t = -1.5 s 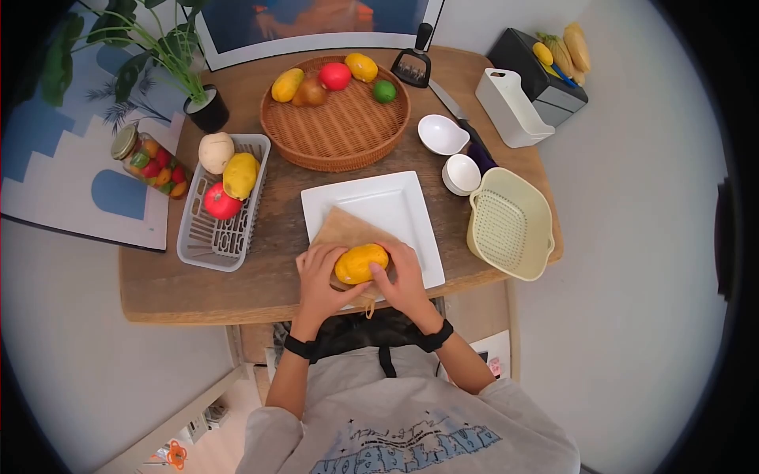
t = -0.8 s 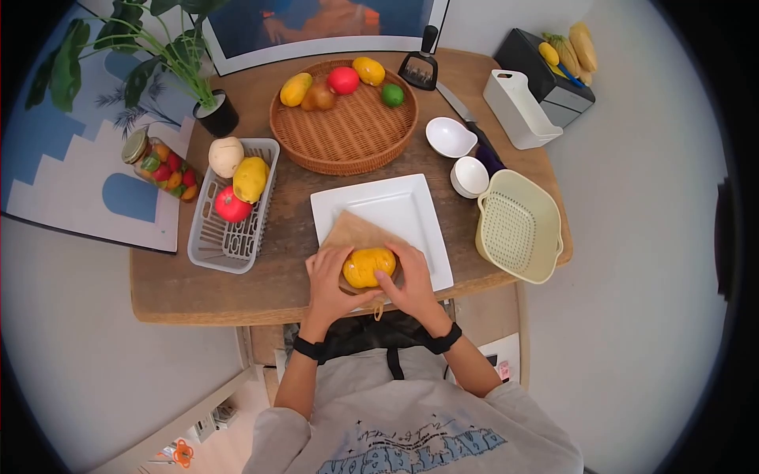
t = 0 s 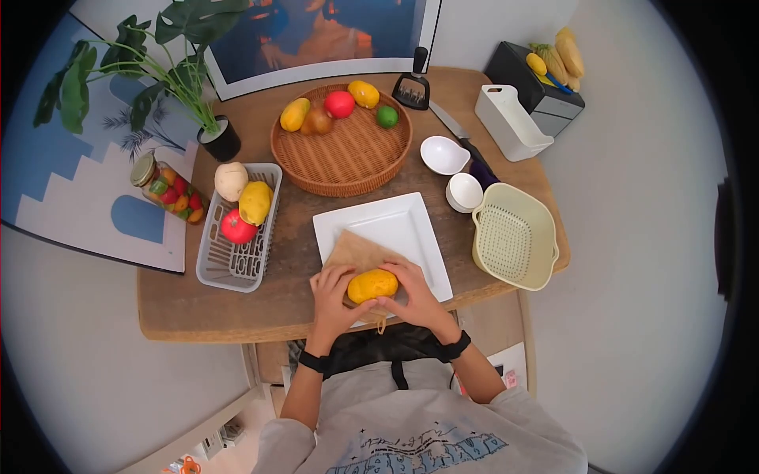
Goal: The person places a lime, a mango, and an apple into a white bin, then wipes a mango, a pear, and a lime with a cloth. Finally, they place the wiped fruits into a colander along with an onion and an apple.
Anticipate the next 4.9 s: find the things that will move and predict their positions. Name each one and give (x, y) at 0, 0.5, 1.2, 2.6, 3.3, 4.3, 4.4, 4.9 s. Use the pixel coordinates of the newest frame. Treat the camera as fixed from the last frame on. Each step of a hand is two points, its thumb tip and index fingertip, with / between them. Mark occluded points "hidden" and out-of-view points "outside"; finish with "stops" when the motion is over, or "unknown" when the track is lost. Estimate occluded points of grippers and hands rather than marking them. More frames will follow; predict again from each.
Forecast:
orange-yellow mango: (372, 286) (372, 143) (369, 135) stops
yellow pear: (255, 203) (255, 203) (255, 200) (371, 276) (372, 278) (378, 266) stops
left hand: (375, 299)/(358, 276) (356, 291)/(347, 267) (266, 212)/(241, 198) (379, 282)/(368, 258) (372, 271)/(361, 257) (373, 274)/(361, 262) (375, 275)/(361, 260) (380, 288)/(364, 258)
right hand: (377, 300)/(383, 266) (372, 181)/(394, 139) (424, 324)/(439, 302) (374, 292)/(375, 254) (373, 299)/(383, 263) (379, 284)/(390, 256) stops

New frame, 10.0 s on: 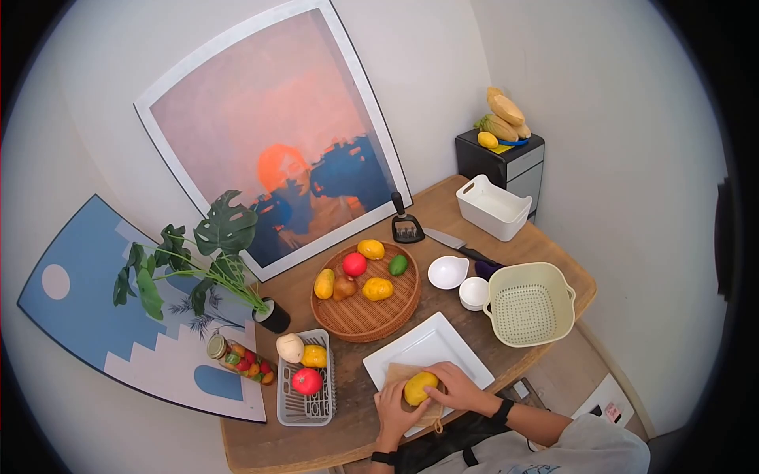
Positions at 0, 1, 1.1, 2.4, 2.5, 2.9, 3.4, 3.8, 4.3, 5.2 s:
yellow pear: (420, 387) (418, 387) (418, 388) (404, 366) (390, 342) (324, 303) stops
pale onion: (289, 347) (289, 347) (289, 347) (289, 347) (289, 347) (289, 347) (290, 346) (304, 342) (412, 388) (419, 388)
left hand: (430, 399)/(410, 382) (429, 399)/(409, 383) (429, 399)/(409, 383) (402, 382)/(377, 362) (389, 361)/(364, 343) (334, 357)/(315, 344) (303, 356)/(284, 338) (319, 353)/(296, 332) (418, 392)/(402, 378) (424, 396)/(405, 378)
right hand: (425, 391)/(425, 370) (425, 391)/(425, 370) (425, 392)/(425, 370) (433, 377)/(430, 370) (433, 377)/(430, 371) (434, 376)/(431, 373) (432, 377)/(432, 375) (432, 378)/(432, 374) (426, 397)/(424, 370) (424, 405)/(420, 371)

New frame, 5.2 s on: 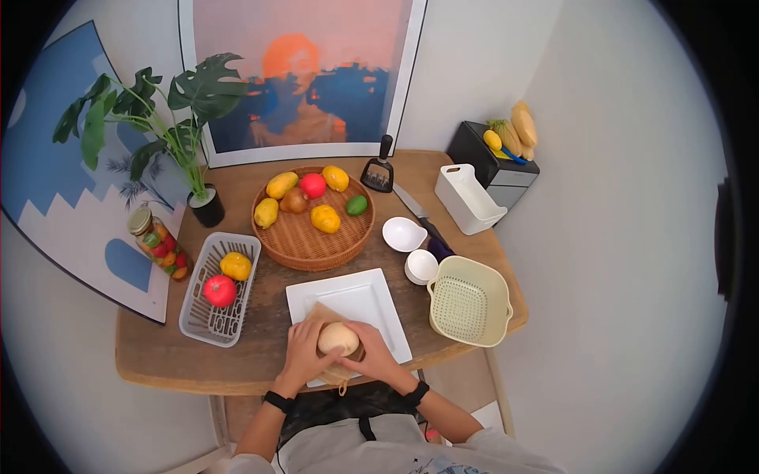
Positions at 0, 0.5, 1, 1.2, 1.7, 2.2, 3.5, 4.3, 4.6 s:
pale onion: (338, 340) (339, 340) (338, 339) (338, 340) (335, 339) (337, 344) (321, 229) stops
red apple: (219, 290) (219, 290) (219, 290) (219, 290) (219, 290) (219, 290) (219, 289) (334, 334) (339, 340)
tan cloth: (332, 344) (332, 344) (331, 344) (329, 344) (330, 344) (330, 344) (331, 345) (349, 350) (338, 349)
left hand: (342, 350)/(328, 324) (342, 352)/(328, 327) (339, 349)/(326, 328) (339, 352)/(324, 328) (340, 352)/(325, 328) (338, 353)/(328, 330) (222, 310)/(215, 279) (332, 343)/(321, 315) (340, 350)/(330, 322)
right hand: (337, 359)/(345, 322) (337, 360)/(345, 320) (336, 361)/(344, 320) (336, 362)/(343, 321) (336, 363)/(342, 322) (337, 364)/(341, 326) (333, 355)/(341, 339) (333, 362)/(343, 330) (330, 357)/(348, 327)

